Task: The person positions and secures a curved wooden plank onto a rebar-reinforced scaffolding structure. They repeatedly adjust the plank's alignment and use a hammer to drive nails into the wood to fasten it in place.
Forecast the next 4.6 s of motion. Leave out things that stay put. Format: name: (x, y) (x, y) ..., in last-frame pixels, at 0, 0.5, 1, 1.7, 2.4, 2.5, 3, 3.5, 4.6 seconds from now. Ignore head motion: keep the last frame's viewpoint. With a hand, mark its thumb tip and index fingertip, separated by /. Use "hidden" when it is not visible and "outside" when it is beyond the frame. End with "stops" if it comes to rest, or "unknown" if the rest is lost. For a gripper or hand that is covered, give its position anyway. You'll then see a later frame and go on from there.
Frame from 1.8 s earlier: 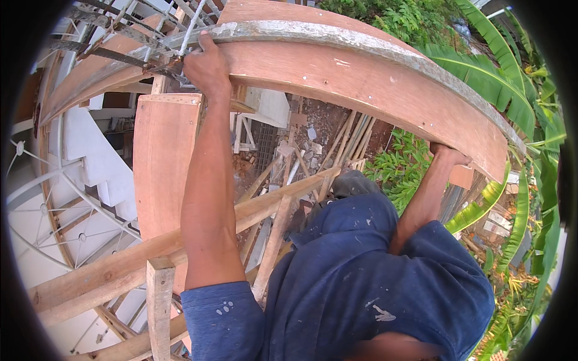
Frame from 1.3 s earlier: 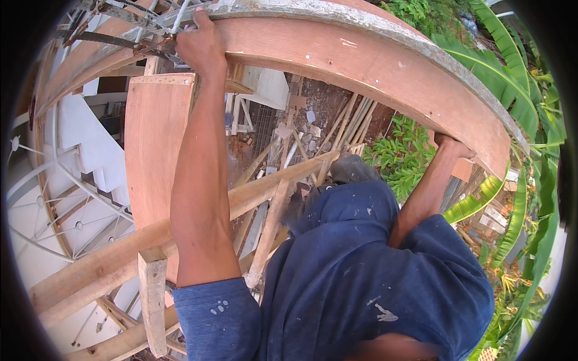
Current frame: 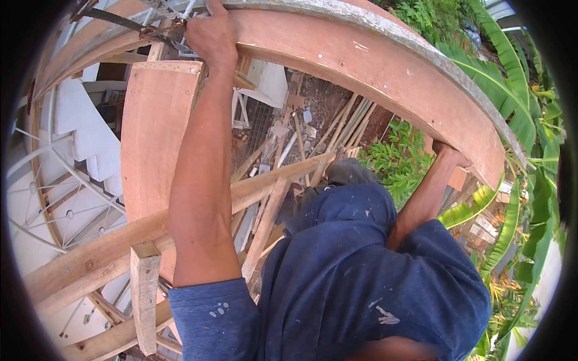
wide reddish plywood formwork plank: (387, 61) (391, 74) (392, 73) (392, 69) (396, 72) stops
left hand: outside/(213, 21) (210, 1)/(209, 25) (204, 1)/(202, 31) (216, 3)/(216, 29) stops
right hand: (473, 156)/(469, 132) (472, 159)/(467, 129) (461, 161)/(456, 134) (465, 155)/(461, 131) (466, 162)/(459, 133) (467, 160)/(461, 131) (463, 158)/(459, 131) stops

